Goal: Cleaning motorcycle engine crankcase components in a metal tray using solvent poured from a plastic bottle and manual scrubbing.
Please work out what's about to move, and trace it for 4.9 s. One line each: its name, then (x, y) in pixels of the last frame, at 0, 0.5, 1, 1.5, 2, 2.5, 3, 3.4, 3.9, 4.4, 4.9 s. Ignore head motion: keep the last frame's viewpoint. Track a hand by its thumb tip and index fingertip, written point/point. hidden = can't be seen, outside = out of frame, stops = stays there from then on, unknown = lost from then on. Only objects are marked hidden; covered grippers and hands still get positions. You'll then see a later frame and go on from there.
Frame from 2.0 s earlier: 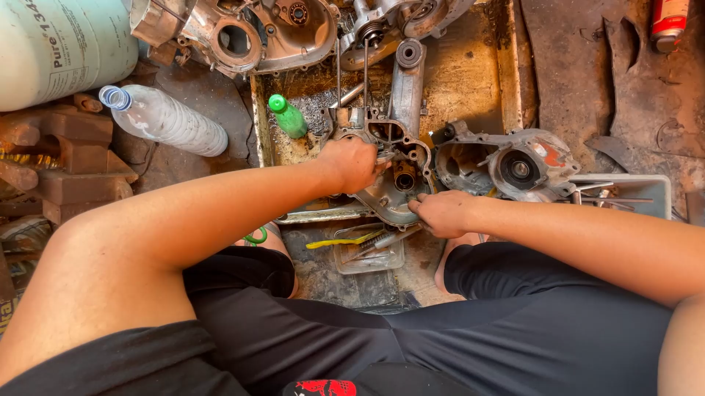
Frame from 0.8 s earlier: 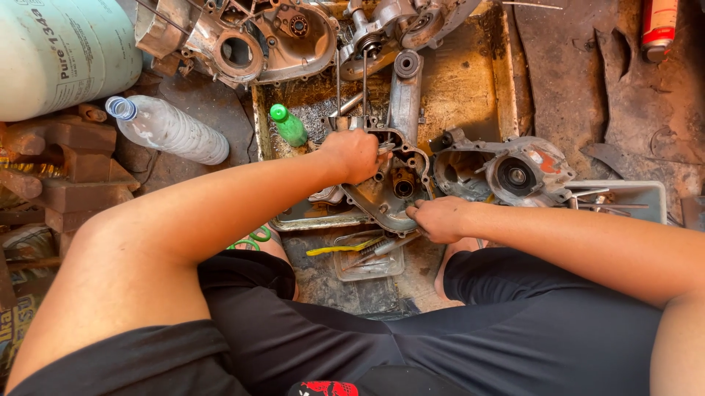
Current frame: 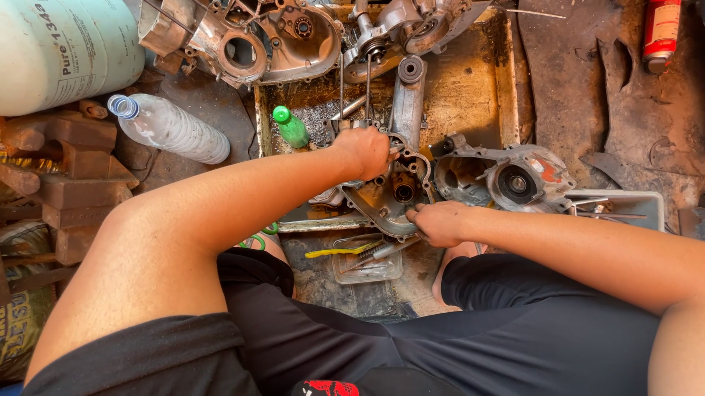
metal air blow gun with green coiled hose: (390, 152) (389, 156) (390, 156) (390, 158) (383, 156) (372, 161) (367, 156) (366, 156) (319, 175) (326, 188) (328, 188)
left hand: (389, 160)/(373, 160) (391, 163)/(372, 162) (382, 165)/(368, 167) (380, 166)/(368, 165) (376, 166)/(361, 168) (371, 171)/(352, 167) (370, 163)/(350, 160) (369, 161)/(348, 158) (323, 185)/(309, 183) (330, 198)/(309, 197) (330, 196)/(310, 194)

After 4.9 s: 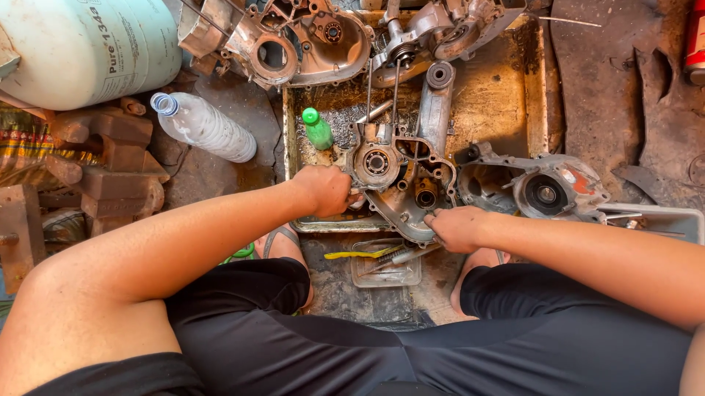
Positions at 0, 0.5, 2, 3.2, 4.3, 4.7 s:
metal air blow gun with green coiled hose: (354, 191) (358, 193) (354, 193) (353, 173) (362, 165) (361, 165)
left hand: (355, 199)/(336, 197) (357, 203)/(339, 198) (352, 201)/(336, 197) (352, 181)/(337, 176) (358, 176)/(344, 170) (358, 174)/(343, 171)

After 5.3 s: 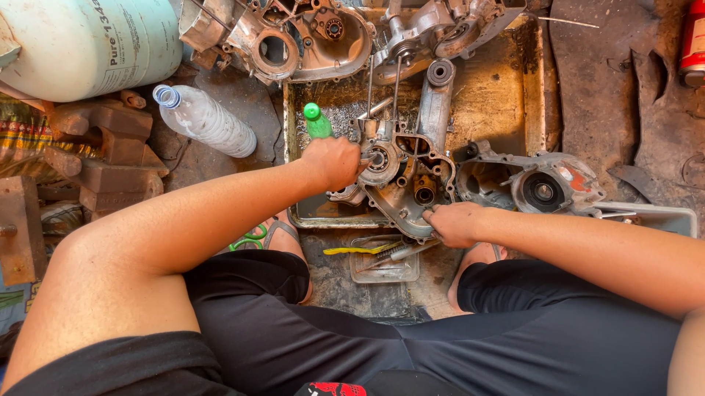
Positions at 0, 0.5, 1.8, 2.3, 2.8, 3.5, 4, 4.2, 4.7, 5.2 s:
left hand: (363, 169)/(346, 165) (364, 171)/(346, 164) (355, 162)/(346, 159) (364, 176)/(352, 171) (365, 172)/(351, 170) (366, 170)/(352, 165) (350, 162)/(343, 162) (346, 159)/(340, 161) (346, 159)/(343, 164) (353, 182)/(337, 176)

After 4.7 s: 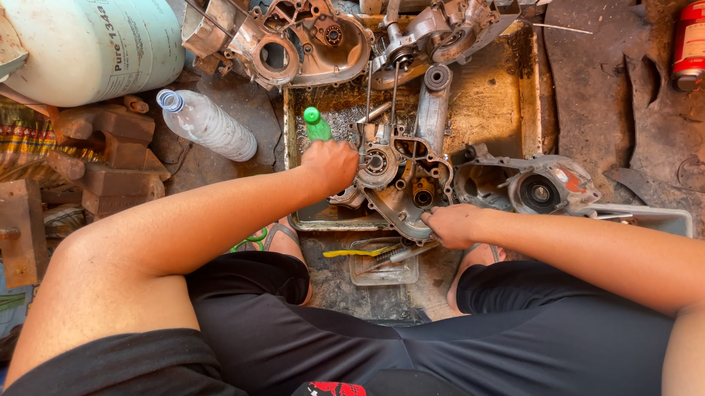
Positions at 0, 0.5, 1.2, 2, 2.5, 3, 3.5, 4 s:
metal air blow gun with green coiled hose: (359, 162) (355, 173) (352, 174) (367, 170) (360, 178) (364, 164) (368, 163) (361, 169)
left hand: (345, 162)/(342, 166) (351, 184)/(336, 178) (349, 185)/(333, 179) (367, 180)/(350, 176) (359, 187)/(341, 184) (355, 174)/(344, 174) (361, 176)/(350, 170) (356, 181)/(342, 177)

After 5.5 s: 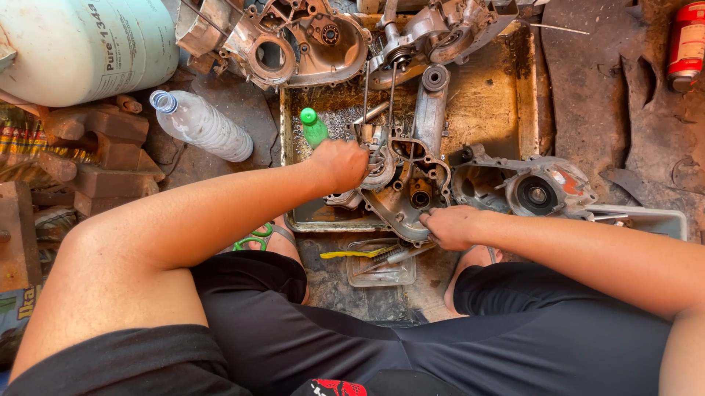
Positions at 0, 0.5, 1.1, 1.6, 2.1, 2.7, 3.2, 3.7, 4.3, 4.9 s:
metal air blow gun with green coiled hose: (369, 166) (336, 163) (216, 227) (206, 223) (190, 228) stops
left hand: (362, 172)/(352, 167) (339, 177)/(320, 170) (208, 231)/(201, 227) (200, 244)/(193, 231) (315, 185)/(298, 180) (380, 209)/(387, 188) (376, 197)/(376, 185) (369, 195)/(377, 178) stops
right hand: (429, 238)/(431, 224) (428, 235)/(432, 224) (422, 232)/(423, 219) (429, 215)/(433, 207) (442, 196)/(445, 182) (416, 195)/(418, 196) (411, 208)/(415, 208) stops

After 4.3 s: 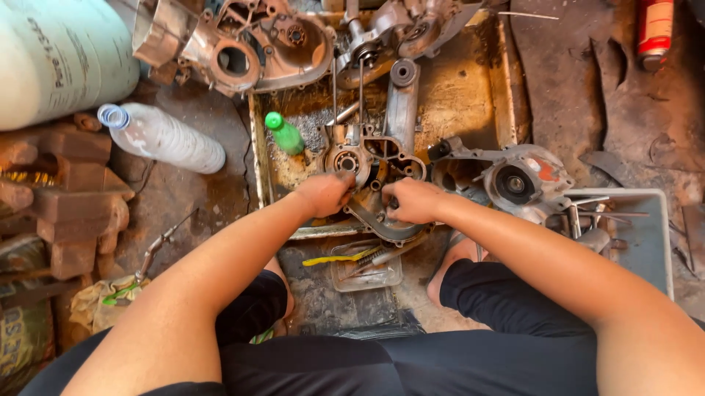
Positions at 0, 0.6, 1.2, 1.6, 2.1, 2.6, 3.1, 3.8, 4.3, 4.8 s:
right hand: (389, 212)/(387, 208) (388, 209)/(393, 205) (393, 208)/(398, 204) (390, 214)/(392, 206) (374, 205)/(377, 201) (371, 200)/(377, 202) (373, 196)/(376, 199) (375, 191)/(376, 193) (376, 193)/(393, 201) (385, 199)/(393, 198)

